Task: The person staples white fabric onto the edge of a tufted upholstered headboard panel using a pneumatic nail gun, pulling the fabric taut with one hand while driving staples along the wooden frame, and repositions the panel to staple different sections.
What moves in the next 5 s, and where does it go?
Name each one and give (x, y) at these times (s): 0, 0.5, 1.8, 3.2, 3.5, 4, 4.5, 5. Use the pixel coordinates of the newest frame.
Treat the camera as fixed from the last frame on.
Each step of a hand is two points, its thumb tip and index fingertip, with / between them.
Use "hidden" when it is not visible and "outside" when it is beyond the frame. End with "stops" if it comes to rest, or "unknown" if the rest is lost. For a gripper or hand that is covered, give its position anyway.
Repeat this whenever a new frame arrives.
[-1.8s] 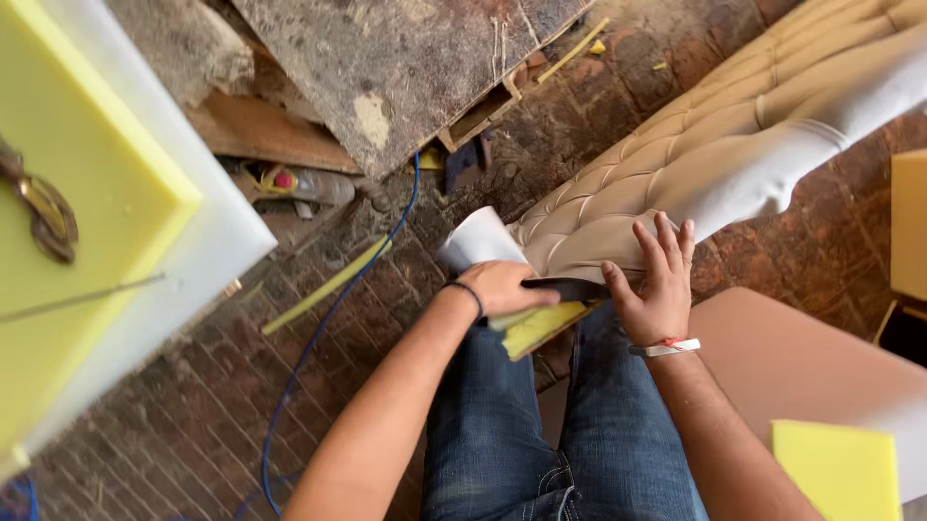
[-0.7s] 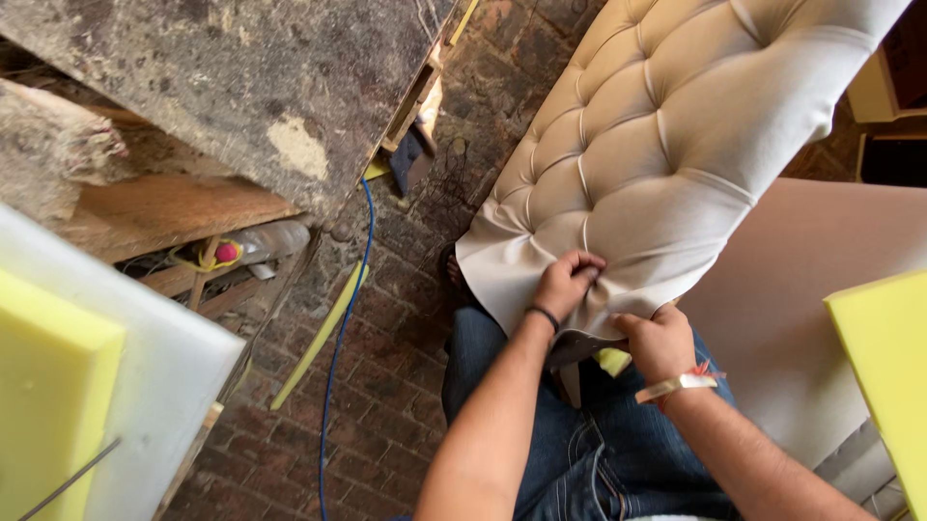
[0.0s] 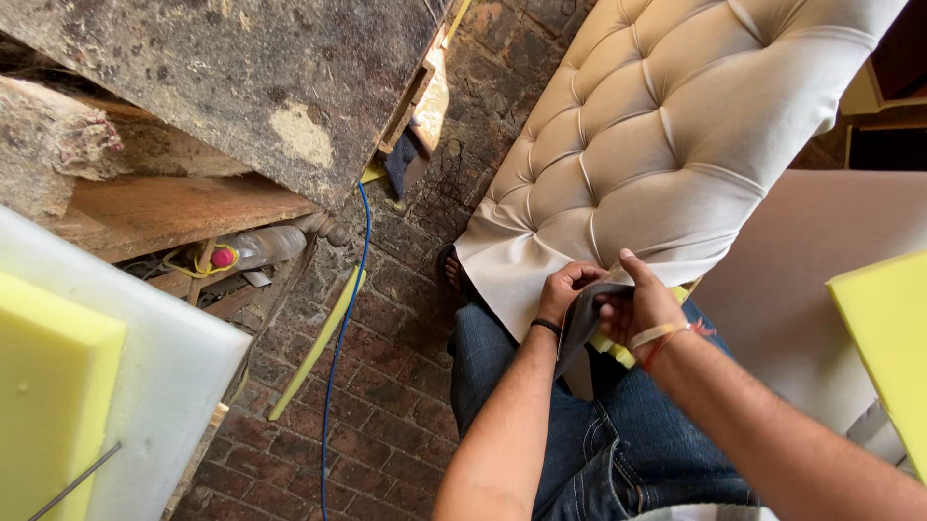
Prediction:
white tufted headboard panel: (674, 130) (659, 127) (661, 118) (593, 26) (605, 25) outside outside outside
left hand: (606, 280)/(607, 271) (602, 274)/(611, 268) (611, 290)/(608, 293) (524, 238)/(519, 206) (518, 229)/(507, 190) (514, 215)/(471, 167) (460, 189)/(422, 150) (447, 181)/(411, 150)
right hand: (622, 261)/(608, 287) (639, 287)/(643, 300) (638, 285)/(639, 315) (567, 253)/(575, 275) (542, 232)/(546, 253) (507, 214)/(501, 222) outside (558, 10)/outside

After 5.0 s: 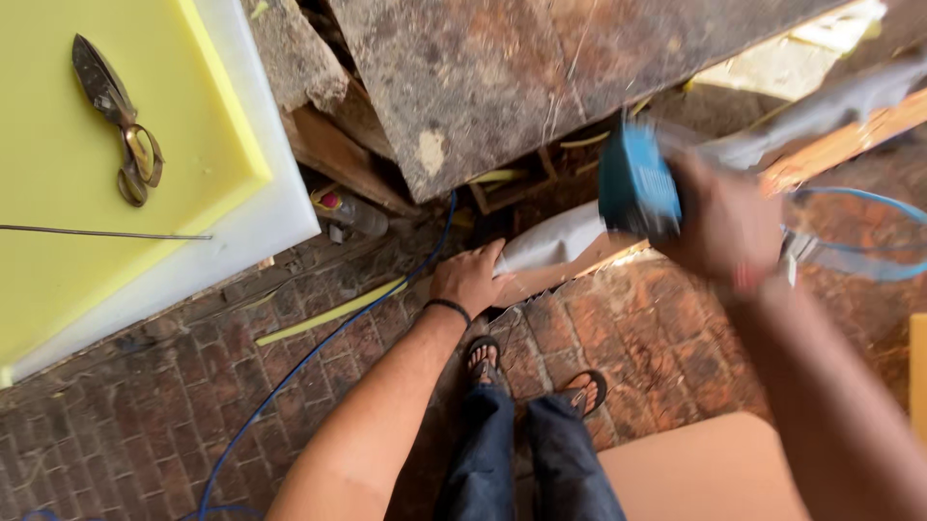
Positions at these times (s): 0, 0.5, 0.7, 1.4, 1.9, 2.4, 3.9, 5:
white tufted headboard panel: (710, 171) (679, 208) (678, 212) (721, 216) (847, 194) outside (898, 211) (885, 227)
blue pneumatic staple gun: (659, 188) (522, 323) (524, 318) (603, 353) (891, 391) outside outside outside
left hand: (511, 274)/(501, 238) (487, 271)/(480, 260) (492, 275)/(480, 259) (522, 308)/(507, 275) (639, 320)/(617, 249) (865, 236)/(857, 158) outside outside
right hand: (646, 217)/(663, 161) (513, 341)/(522, 322) (513, 338)/(523, 329) (573, 367)/(587, 370) (854, 393)/(852, 398) outside outside outside

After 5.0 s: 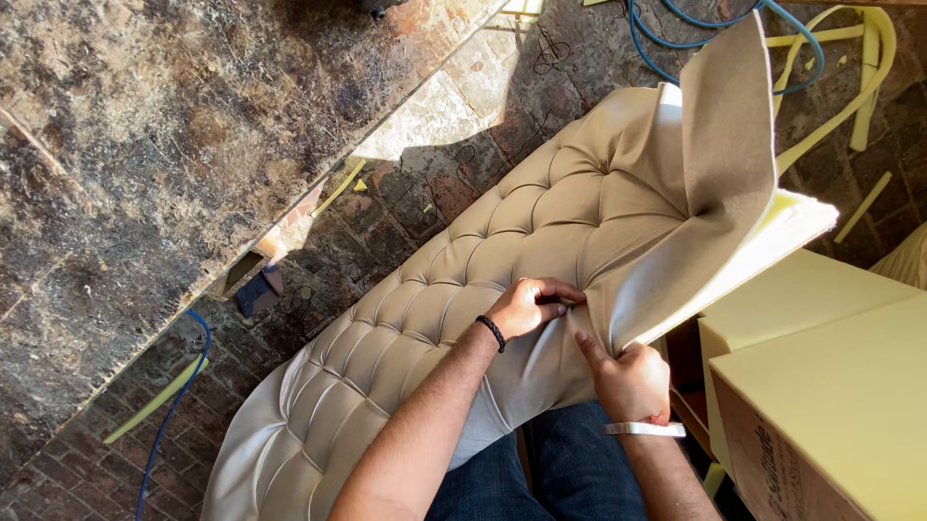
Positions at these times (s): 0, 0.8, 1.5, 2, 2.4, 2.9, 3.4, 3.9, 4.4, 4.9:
white tufted headboard panel: (485, 297) (500, 292) (499, 293) (511, 285) (514, 272) (523, 273) (496, 282) (441, 302) (443, 297) (433, 315)
left hand: (563, 312)/(581, 299) (581, 294)/(585, 299) (571, 307)/(587, 275) unknown
right hand: (580, 338)/(612, 370) (616, 345)/(606, 332) (622, 342)/(600, 335) (601, 340)/(582, 352) (591, 340)/(572, 359) (692, 274)/(676, 305) (580, 362)/(581, 375) (596, 341)/(585, 352) (601, 338)/(581, 351) (575, 322)/(564, 345)

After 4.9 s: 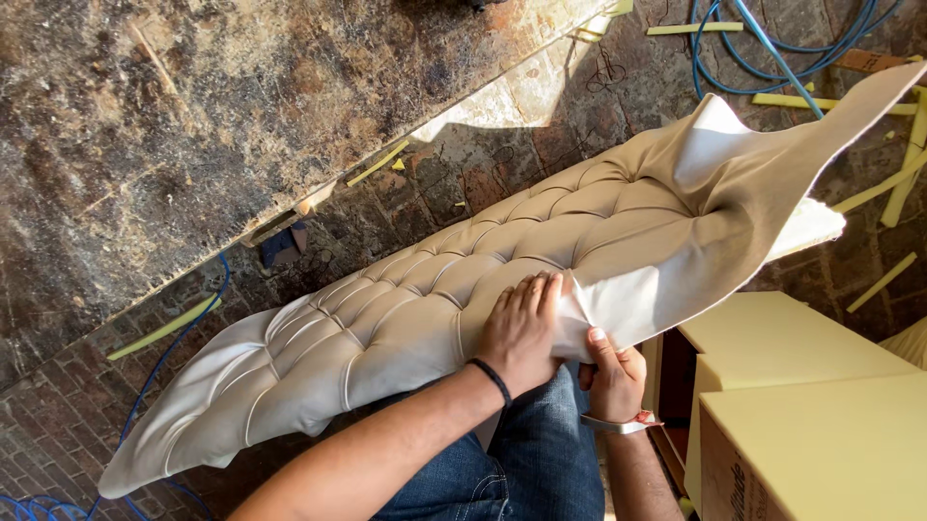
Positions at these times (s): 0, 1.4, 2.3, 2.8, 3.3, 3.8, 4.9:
white tufted headboard panel: (463, 297) (465, 278) (506, 283) (486, 280) (488, 283) (508, 276) (513, 279)
left hand: (545, 340)/(553, 273) (563, 315)/(601, 309) (592, 333)/(590, 331) (554, 332)/(549, 278) (576, 342)/(585, 265) (572, 315)/(581, 257) (552, 232)/(555, 211)
right hand: (596, 330)/(581, 350) (601, 348)/(592, 357) (598, 368)/(585, 370) (585, 357)/(575, 362) (571, 338)/(567, 326) (612, 312)/(589, 290) (577, 255)/(567, 233)

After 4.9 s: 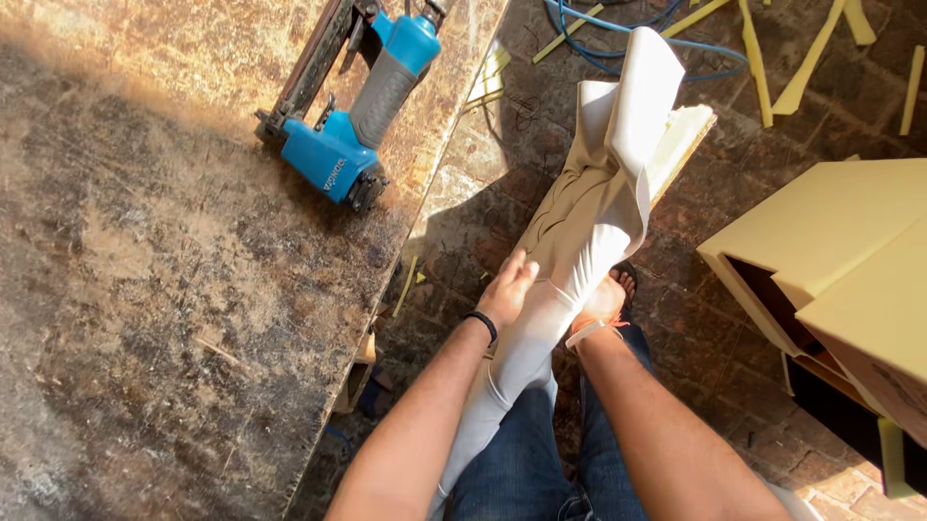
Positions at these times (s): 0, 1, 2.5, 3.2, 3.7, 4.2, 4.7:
white tufted headboard panel: (543, 304) (536, 333) (541, 319) (517, 317) (506, 315) (428, 337) (408, 357)
blue pneumatic staple gun: (355, 109) (355, 109) (355, 109) (355, 109) (355, 109) (355, 109) (435, 150)
left hand: (544, 249)/(540, 230) (551, 280)/(544, 265) (600, 294)/(588, 270) (581, 360)/(569, 324) (573, 291)/(539, 243) (496, 251)/(473, 207) (468, 241)/(459, 211)
right hand: (580, 252)/(563, 239) (622, 256)/(597, 245) (628, 288)/(593, 269) (635, 277)/(596, 243) (572, 243)/(550, 229) (435, 142)/(426, 85) (458, 200)/(415, 135)

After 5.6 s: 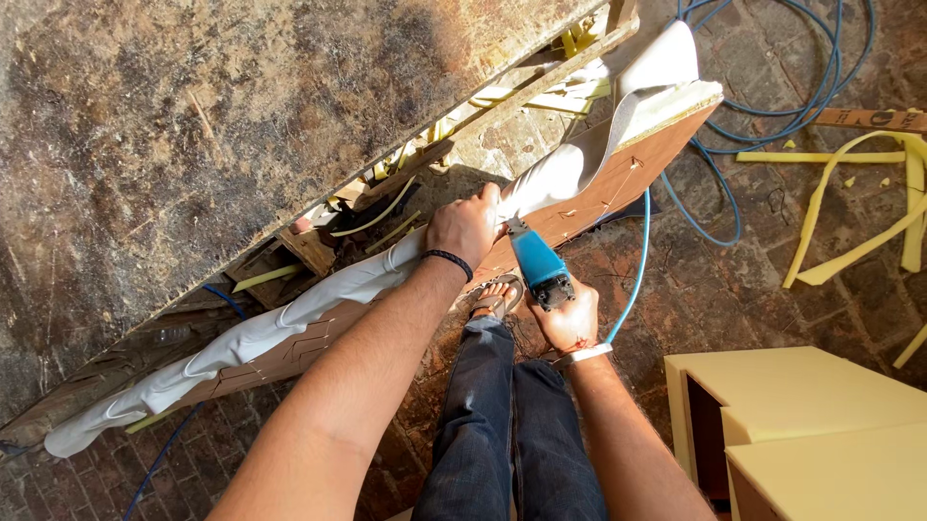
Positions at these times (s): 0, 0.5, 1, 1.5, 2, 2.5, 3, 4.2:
white tufted headboard panel: (398, 275) (404, 306) (414, 334) (514, 323) (546, 330) (569, 341) (559, 355) (558, 335)
blue pneumatic staple gun: (540, 263) (615, 13) (502, 15) stops
left hand: (492, 211)/(485, 204) (526, 255)/(513, 238) (547, 309)/(544, 264) (558, 394)/(570, 323) (681, 292)/(706, 246) (710, 315)/(760, 310) (717, 310)/(727, 305) (663, 348)/(671, 344)
right hand: (531, 296)/(544, 286) (576, 95)/outside (558, 120)/(560, 72) (701, 303)/(741, 299) (742, 320)/(744, 310) (737, 340)/(737, 331) (692, 343)/(718, 366) (759, 325)/(773, 331)

